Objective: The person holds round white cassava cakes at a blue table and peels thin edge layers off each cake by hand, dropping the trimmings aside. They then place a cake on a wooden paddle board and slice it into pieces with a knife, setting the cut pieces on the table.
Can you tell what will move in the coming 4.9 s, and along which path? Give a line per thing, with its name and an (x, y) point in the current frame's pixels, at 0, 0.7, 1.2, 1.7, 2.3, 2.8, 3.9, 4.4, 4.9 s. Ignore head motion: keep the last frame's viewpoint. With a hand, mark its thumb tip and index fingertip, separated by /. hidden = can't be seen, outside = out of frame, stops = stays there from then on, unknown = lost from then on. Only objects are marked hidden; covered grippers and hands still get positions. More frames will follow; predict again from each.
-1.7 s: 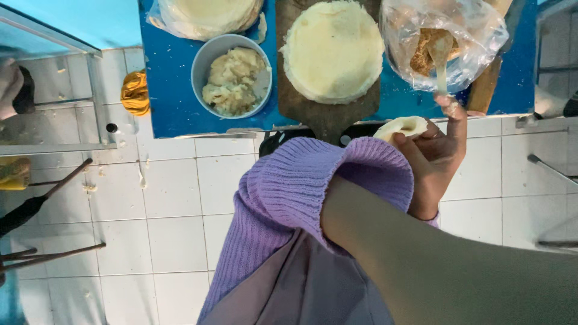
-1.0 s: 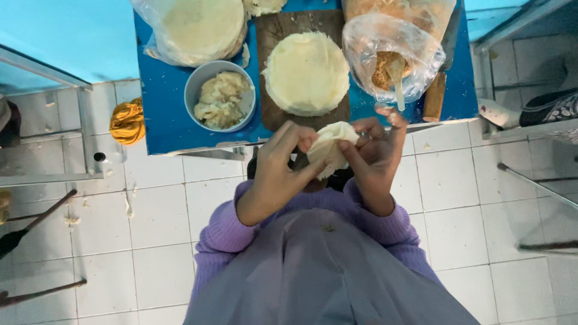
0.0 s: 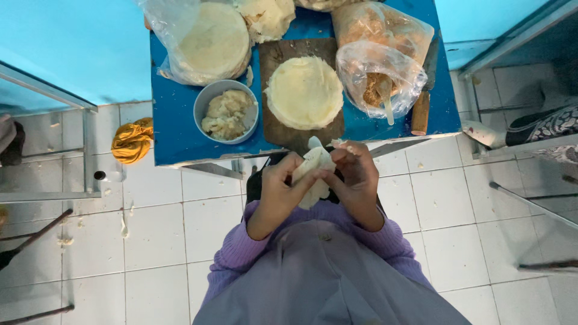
thin round white wrapper sheet: (312, 173) (305, 175) (307, 168) (307, 167) (232, 168) (223, 175) (304, 163) (315, 103) (308, 93)
thin round white wrapper sheet: (314, 170) (307, 174) (311, 163) (311, 162) (360, 136) (309, 78) (305, 89) hidden hidden
left hand: (318, 173)/(306, 175) (299, 164)/(290, 152) (275, 156)/(266, 154) (273, 153)/(271, 166) (195, 175)/(207, 160) (198, 172)/(206, 160) (297, 148)/(300, 147) (294, 90)/(286, 75) (287, 85)/(280, 57)
right hand: (320, 174)/(343, 144) (320, 197)/(324, 168) (336, 158)/(357, 124) (340, 152)/(354, 124) (394, 126)/(412, 113) (309, 106)/(297, 86) (316, 160)/(315, 109) (336, 84)/(352, 46) (327, 69)/(333, 40)

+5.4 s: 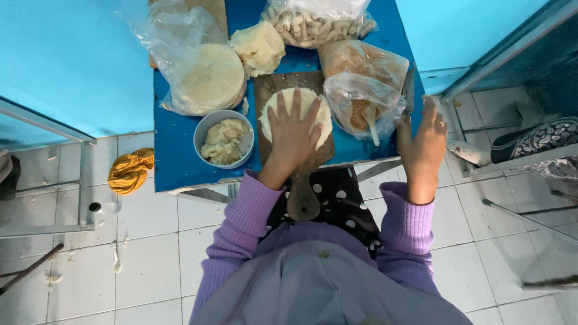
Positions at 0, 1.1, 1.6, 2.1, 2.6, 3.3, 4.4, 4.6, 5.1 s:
knife with wooden handle: (407, 110) (323, 122) (309, 126) (307, 123) (302, 116) (297, 115) (304, 121) (305, 123) (311, 129)
left hand: (320, 127)/(319, 98) (297, 136)/(278, 111) (296, 127)/(278, 101) (296, 128)/(277, 102) (295, 130)/(277, 104) (295, 131)/(275, 104) stops
right hand: (400, 122)/(426, 97) (342, 145)/(337, 122) (323, 152)/(318, 127) (322, 148)/(315, 123) (314, 135)/(307, 113) (311, 138)/(303, 116) (320, 148)/(310, 122) (321, 151)/(312, 126) (329, 158)/(316, 132)

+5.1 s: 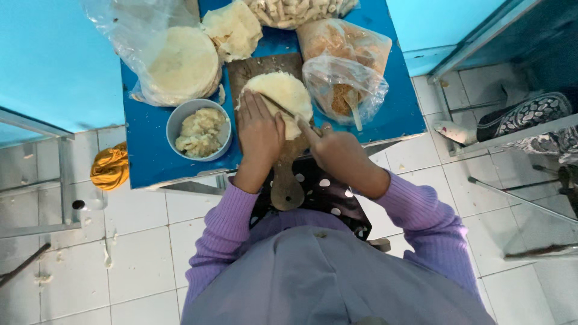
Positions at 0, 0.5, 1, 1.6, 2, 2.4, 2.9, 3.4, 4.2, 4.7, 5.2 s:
knife with wooden handle: (294, 116) (293, 116) (302, 125) (300, 120) (305, 124) (307, 129) (299, 122) (309, 134) (310, 136) (310, 133) (307, 132)
left hand: (278, 115)/(253, 92) (279, 115)/(253, 91) (278, 115)/(252, 93) (278, 124)/(284, 89) (281, 135)/(291, 83) (280, 139)/(289, 85) (279, 134)/(288, 81) (278, 137)/(285, 83) (279, 137)/(285, 82) (291, 137)/(303, 92) (288, 138)/(306, 93)
right hand: (314, 144)/(300, 118) (317, 147)/(303, 119) (322, 152)/(310, 124) (325, 153)/(313, 124) (332, 156)/(316, 129) (328, 156)/(313, 128) (326, 157)/(312, 129) (330, 166)/(316, 134) (332, 180)/(325, 144) (337, 175)/(326, 139) (330, 165)/(314, 134)

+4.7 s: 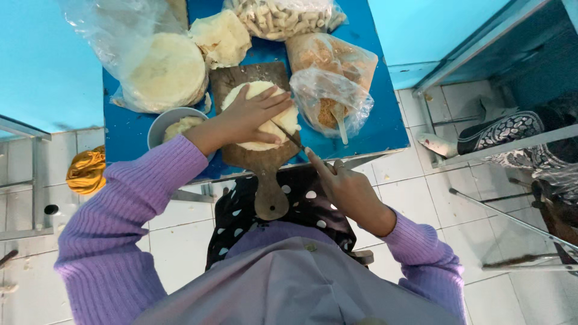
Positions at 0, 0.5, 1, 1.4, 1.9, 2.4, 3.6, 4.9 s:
knife with wooden handle: (297, 144) (294, 141) (288, 135) (291, 141) (292, 141) (286, 138) (298, 154) (286, 150)
left hand: (278, 146)/(291, 101) (275, 147)/(294, 103) (275, 146)/(293, 103) (273, 146)/(290, 101) (278, 146)/(293, 101) (271, 149)/(288, 104) (271, 150)/(286, 104) (251, 156)/(251, 128)
right hand: (323, 185)/(313, 150) (317, 176)/(301, 144) (314, 179)/(297, 142) (314, 181)/(299, 144) (314, 181)/(301, 143) (316, 181)/(299, 146) (318, 198)/(313, 161) (315, 191)/(308, 160)

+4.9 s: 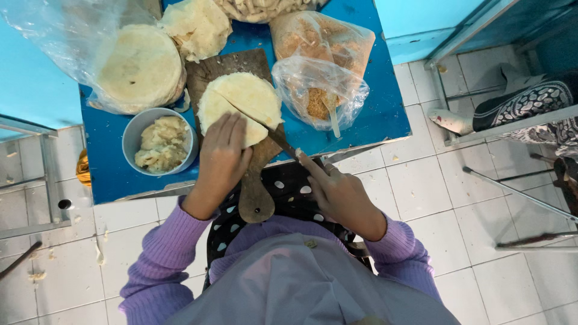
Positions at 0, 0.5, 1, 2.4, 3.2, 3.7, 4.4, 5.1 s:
knife with wooden handle: (280, 141) (280, 137) (270, 131) (271, 146) (269, 144) (267, 142) (260, 134) (261, 136)
left hand: (246, 148)/(242, 119) (250, 151)/(246, 123) (259, 155)/(254, 134) (263, 173)/(257, 147) (258, 171)/(252, 145) (257, 170)/(252, 144) (263, 173)/(257, 145) (268, 171)/(263, 156)
right hand: (313, 182)/(303, 151) (314, 179)/(302, 148) (312, 173)/(296, 144) (311, 186)/(287, 152) (313, 191)/(295, 155) (309, 185)/(291, 154) (294, 170)/(270, 137) (293, 173)/(270, 139)

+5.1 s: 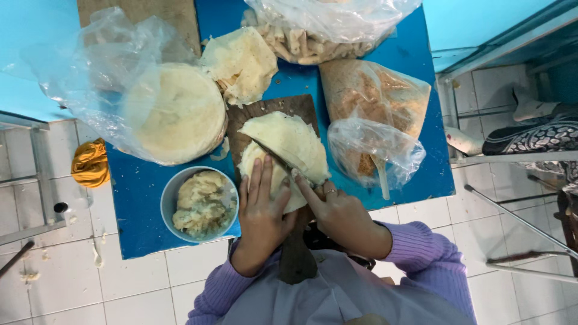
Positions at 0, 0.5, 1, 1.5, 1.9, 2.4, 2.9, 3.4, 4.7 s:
knife with wooden handle: (286, 166) (281, 164) (288, 173) (284, 172) (287, 173) (277, 164) (291, 185) (278, 164) (414, 154)
stack of white wrapper sheets (cassava cake): (279, 164) (279, 164) (279, 164) (279, 164) (279, 164) (279, 164) (279, 164) (279, 164) (281, 220)
left hand: (292, 204)/(288, 189) (291, 201)/(285, 188) (289, 204)/(282, 182) (282, 203)/(276, 186) (281, 203)/(276, 181) (282, 204)/(278, 184) (281, 202)/(276, 187) (281, 202)/(276, 186) (267, 207)/(268, 184)
right hand: (316, 205)/(297, 172) (317, 208)/(298, 176) (319, 210)/(299, 183) (317, 215)/(298, 182) (317, 209)/(302, 177) (310, 207)/(290, 174) (303, 207)/(287, 180) (312, 206)/(292, 174) (404, 168)/(450, 143)

